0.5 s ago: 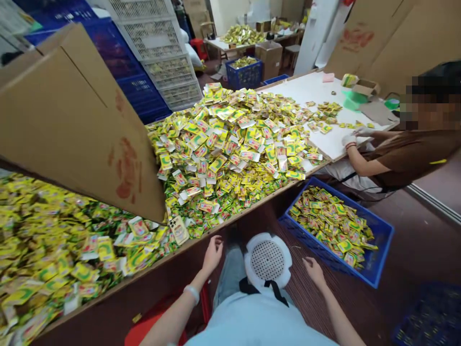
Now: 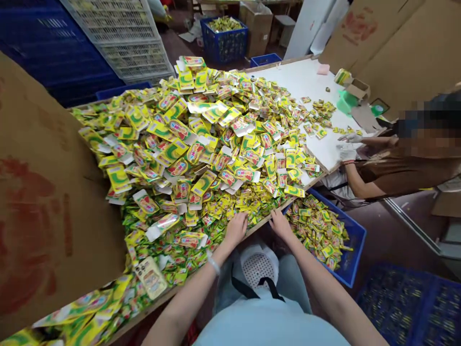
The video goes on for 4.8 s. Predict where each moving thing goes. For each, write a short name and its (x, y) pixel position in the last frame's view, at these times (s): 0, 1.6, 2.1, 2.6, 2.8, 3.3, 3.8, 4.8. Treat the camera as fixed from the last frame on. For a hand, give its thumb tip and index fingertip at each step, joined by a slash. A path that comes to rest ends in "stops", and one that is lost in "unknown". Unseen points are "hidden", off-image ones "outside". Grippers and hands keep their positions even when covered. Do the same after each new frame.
small yellow-green carton: hidden (267, 182) (269, 200) (271, 223) (278, 223) (336, 156) (327, 156) (327, 156)
small yellow-green carton: (295, 191) (295, 191) (295, 191) (295, 191) (295, 191) (295, 191) (295, 191) (305, 194)
bunch of green and yellow sachets: hidden (293, 221) (301, 211) (286, 221) hidden hidden hidden hidden
bunch of green and yellow sachets: hidden hidden hidden hidden hidden hidden (287, 192) (330, 201)
left hand: (247, 221)/(249, 217) (275, 193)/(280, 189) unknown
right hand: (270, 220)/(269, 216) (294, 222)/(290, 218) (302, 215)/(299, 212) (288, 223)/(286, 224) (292, 228)/(288, 232) (311, 183)/(311, 177) (290, 191)/(288, 193) (330, 202)/(329, 201)

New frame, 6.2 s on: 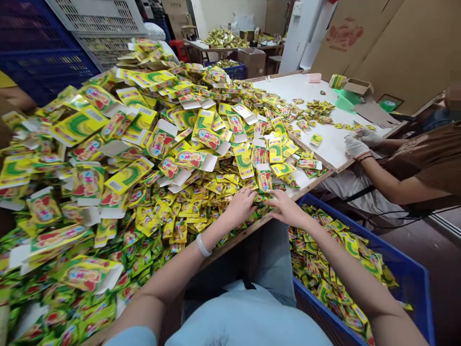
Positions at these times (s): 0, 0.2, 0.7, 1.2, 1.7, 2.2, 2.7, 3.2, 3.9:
small yellow-green carton: (264, 179) (264, 179) (264, 179) (265, 182) (270, 191) (269, 218) (280, 220) (339, 145) (339, 145)
bunch of green and yellow sachets: hidden (265, 203) (262, 203) (293, 203) (304, 186) (278, 213) hidden hidden hidden
left hand: (255, 207)/(257, 199) (254, 197)/(254, 190) (259, 192)/(259, 200) (271, 178)/(259, 175) (276, 200)/(273, 188) (276, 239)/(276, 207) (276, 233)/(278, 202) (251, 192)/(253, 194) (257, 197)/(260, 200)
right hand: (269, 210)/(267, 203) (272, 210)/(274, 212) (268, 199)/(274, 200) (290, 202)/(290, 204) (304, 186)/(305, 186) (283, 219)/(274, 219) (298, 208)/(297, 215) (261, 201)/(261, 202) (269, 202)/(270, 203)

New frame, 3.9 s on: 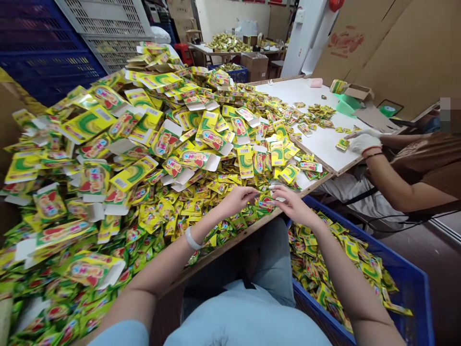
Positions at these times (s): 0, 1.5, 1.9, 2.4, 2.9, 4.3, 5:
small yellow-green carton: (246, 161) (262, 210) (264, 235) (322, 142) hidden hidden hidden
small yellow-green carton: (262, 161) (262, 161) (262, 161) (262, 161) (262, 161) (255, 201) (264, 219)
bunch of green and yellow sachets: (264, 200) (274, 205) hidden hidden hidden hidden hidden
bunch of green and yellow sachets: hidden hidden hidden hidden (263, 196) (284, 198) (276, 204)
left hand: (258, 196)/(261, 199) (275, 225)/(270, 186) (272, 251)/(268, 206) (261, 190)/(261, 179) (249, 182)/(248, 185) (270, 203)/(269, 200) (280, 237)/(275, 214)
right hand: (270, 201)/(271, 203) (276, 207)/(270, 206) (275, 233)/(274, 240) (305, 168)/(306, 163) (268, 194)/(266, 198) (288, 202)/(290, 200) (285, 206)/(280, 201)

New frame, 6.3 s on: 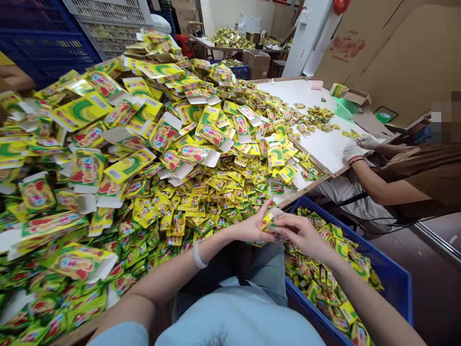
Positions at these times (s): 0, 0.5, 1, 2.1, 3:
small yellow-green carton: (269, 222) (335, 162) (335, 162) hidden hidden
small yellow-green carton: (287, 174) (287, 174) (287, 174) (298, 173) (251, 209)
bunch of green and yellow sachets: hidden hidden (278, 192) (310, 204) (268, 199)
left hand: (279, 240)/(276, 198) (254, 190)/(259, 186) (259, 177)/(262, 179) (309, 172)/(301, 164) (262, 205)/(263, 199)
right hand: (280, 227)/(275, 226) (280, 195)/(276, 193) (283, 195)/(282, 195) (314, 203)/(312, 205) (268, 204)/(268, 194)

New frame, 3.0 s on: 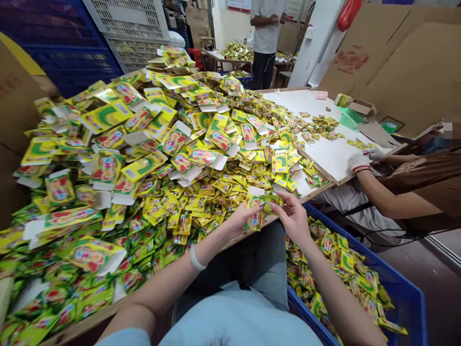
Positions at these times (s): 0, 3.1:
right hand: (271, 206)/(271, 197) (288, 187)/(297, 178)

